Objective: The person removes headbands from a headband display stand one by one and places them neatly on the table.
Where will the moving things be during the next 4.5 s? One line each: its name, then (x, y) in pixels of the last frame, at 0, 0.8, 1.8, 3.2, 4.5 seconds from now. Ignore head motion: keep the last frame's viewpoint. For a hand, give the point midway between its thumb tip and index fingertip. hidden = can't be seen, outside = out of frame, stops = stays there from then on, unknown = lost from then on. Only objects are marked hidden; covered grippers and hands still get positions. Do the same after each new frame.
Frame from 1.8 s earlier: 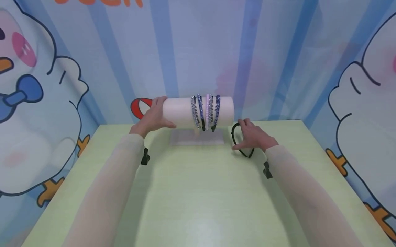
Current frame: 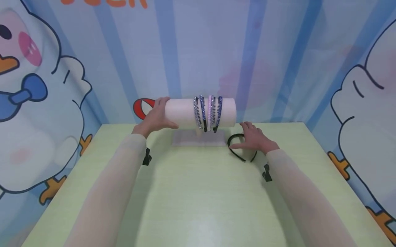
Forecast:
right hand: (233, 133) (230, 116) (217, 111) stops

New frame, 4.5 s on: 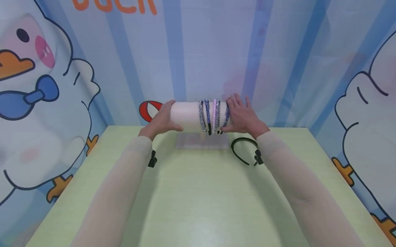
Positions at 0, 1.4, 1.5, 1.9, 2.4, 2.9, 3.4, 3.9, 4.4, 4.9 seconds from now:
blue rhinestone headband: (226, 116) (245, 118) (246, 119) (256, 122) (274, 132) (273, 144) (276, 147) (276, 150) stops
right hand: (221, 116) (240, 117) (242, 118) (250, 121) (266, 129) (265, 136) (263, 140) (262, 144) stops

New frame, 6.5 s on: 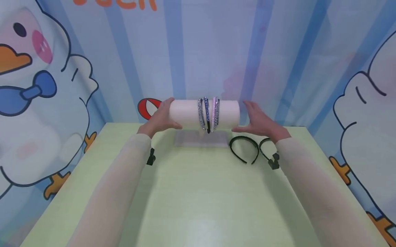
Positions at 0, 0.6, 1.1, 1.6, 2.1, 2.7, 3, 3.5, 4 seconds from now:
silver rhinestone headband: (217, 113) (217, 113) (217, 113) (217, 113) (217, 116) (217, 116) (220, 117) (225, 116) (229, 117)
right hand: (234, 116) (220, 111) (215, 112) (212, 112) (211, 114) (211, 115) (213, 116) (217, 115) (222, 116)

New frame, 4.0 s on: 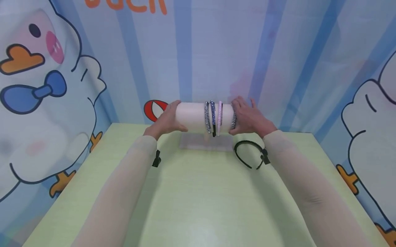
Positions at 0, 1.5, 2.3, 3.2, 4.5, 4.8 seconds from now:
silver rhinestone headband: (235, 120) (258, 123) (277, 129) (307, 149) (310, 153) (309, 155)
right hand: (227, 119) (251, 122) (268, 124) (295, 138) (299, 143) (299, 144)

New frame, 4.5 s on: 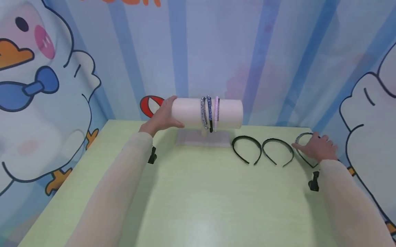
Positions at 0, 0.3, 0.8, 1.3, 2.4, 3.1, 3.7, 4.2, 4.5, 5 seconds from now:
right hand: (296, 138) (296, 139) (297, 142) (295, 144) (275, 122) (244, 110) (223, 109) (215, 111) unknown

